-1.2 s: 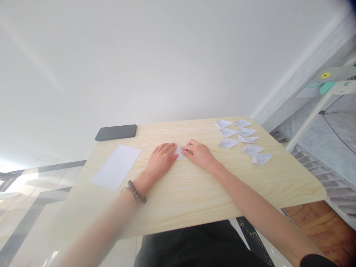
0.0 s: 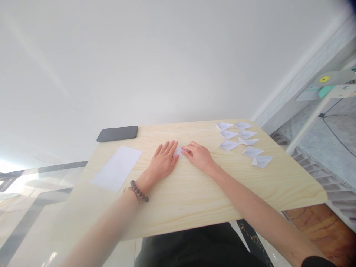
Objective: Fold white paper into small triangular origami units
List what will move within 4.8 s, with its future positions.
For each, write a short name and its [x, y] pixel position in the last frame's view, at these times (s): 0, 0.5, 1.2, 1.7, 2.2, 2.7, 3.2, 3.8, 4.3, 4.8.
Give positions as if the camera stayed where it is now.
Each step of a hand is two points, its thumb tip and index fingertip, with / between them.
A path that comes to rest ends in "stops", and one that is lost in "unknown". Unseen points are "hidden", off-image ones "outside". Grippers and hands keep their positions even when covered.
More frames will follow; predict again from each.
left hand: [178, 157]/[178, 143] [176, 156]/[178, 149] [175, 157]/[177, 149] [175, 158]/[177, 150] [178, 162]/[180, 153] [178, 160]/[179, 156] [174, 153]/[176, 152] [174, 151]/[176, 150] [175, 156]/[175, 155] [176, 153]/[173, 145]
right hand: [184, 152]/[182, 150] [184, 156]/[180, 155] [182, 158]/[179, 153] [181, 160]/[179, 152] [183, 160]/[179, 155] [184, 157]/[180, 157] [183, 152]/[182, 154] [186, 148]/[185, 152] [185, 150]/[183, 152] [184, 150]/[182, 147]

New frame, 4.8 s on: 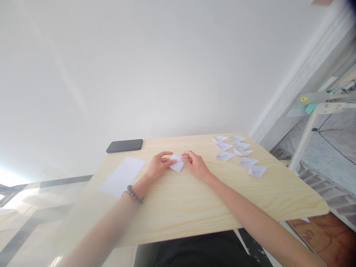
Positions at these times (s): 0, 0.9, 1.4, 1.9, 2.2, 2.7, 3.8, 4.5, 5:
left hand: [176, 161]/[174, 155] [174, 160]/[178, 160] [174, 158]/[176, 160] [175, 159]/[176, 162] [174, 159]/[176, 162] [176, 160]/[177, 161] [176, 161]/[176, 164] [177, 161]/[179, 160] [177, 161]/[179, 164]
right hand: [183, 158]/[182, 157] [184, 156]/[187, 165] [182, 158]/[186, 167] stops

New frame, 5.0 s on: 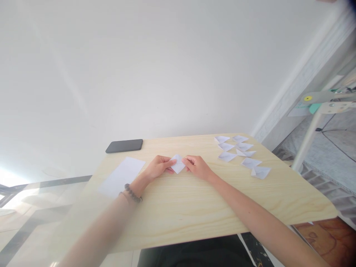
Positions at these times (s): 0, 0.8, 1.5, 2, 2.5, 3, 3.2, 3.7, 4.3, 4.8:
right hand: [184, 161]/[188, 170] [184, 161]/[183, 164] [182, 165]/[182, 162] [188, 161]/[184, 164] [185, 165]/[185, 167] [183, 162]/[183, 164] [183, 162]/[181, 162] stops

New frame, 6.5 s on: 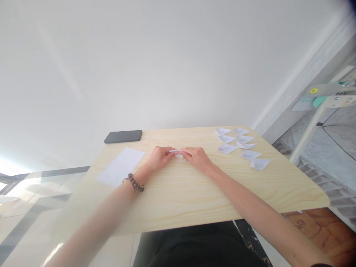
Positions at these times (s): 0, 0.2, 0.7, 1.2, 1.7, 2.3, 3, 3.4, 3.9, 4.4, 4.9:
right hand: [182, 153]/[181, 158] [183, 153]/[182, 158] [183, 156]/[180, 158] [183, 153]/[183, 157] [184, 153]/[185, 159] [184, 153]/[185, 159] [184, 154]/[188, 161] [184, 154]/[186, 159] [183, 157]/[186, 163] [179, 161]/[185, 163] [181, 155]/[181, 149]

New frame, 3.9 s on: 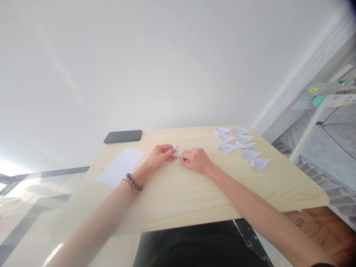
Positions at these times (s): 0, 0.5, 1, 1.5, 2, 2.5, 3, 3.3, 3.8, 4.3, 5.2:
left hand: [177, 150]/[179, 150] [175, 154]/[180, 152] [178, 155]/[181, 149] [175, 154]/[174, 153] [176, 155]/[171, 163] [175, 154]/[178, 150] [177, 150]/[179, 152] [177, 150]/[179, 151] [177, 149]/[179, 151] [179, 157]/[178, 157] [179, 152]/[180, 154]
right hand: [183, 157]/[186, 162] [179, 160]/[185, 163] [181, 154]/[181, 149] [181, 154]/[183, 157] [180, 154]/[180, 152] [184, 153]/[181, 152] [183, 154]/[179, 153] [180, 157]/[181, 154] [180, 156]/[183, 163] [181, 153]/[185, 161] [182, 152]/[186, 159]

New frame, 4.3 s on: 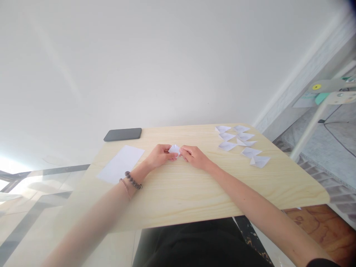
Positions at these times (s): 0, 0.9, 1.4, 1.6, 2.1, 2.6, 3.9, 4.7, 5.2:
left hand: [178, 155]/[178, 155] [178, 149]/[180, 152] [176, 148]/[177, 152] [177, 149]/[178, 150] [177, 148]/[178, 147] [179, 156]/[180, 154] [179, 151]/[180, 152] [180, 151]/[180, 150] [173, 143]/[173, 144]
right hand: [181, 151]/[184, 158] [182, 150]/[186, 157] [181, 152]/[188, 159] [181, 153]/[187, 159] [181, 150]/[184, 158] [183, 149]/[183, 158] [182, 151]/[181, 154] [182, 150]/[180, 153] [186, 144]/[183, 145]

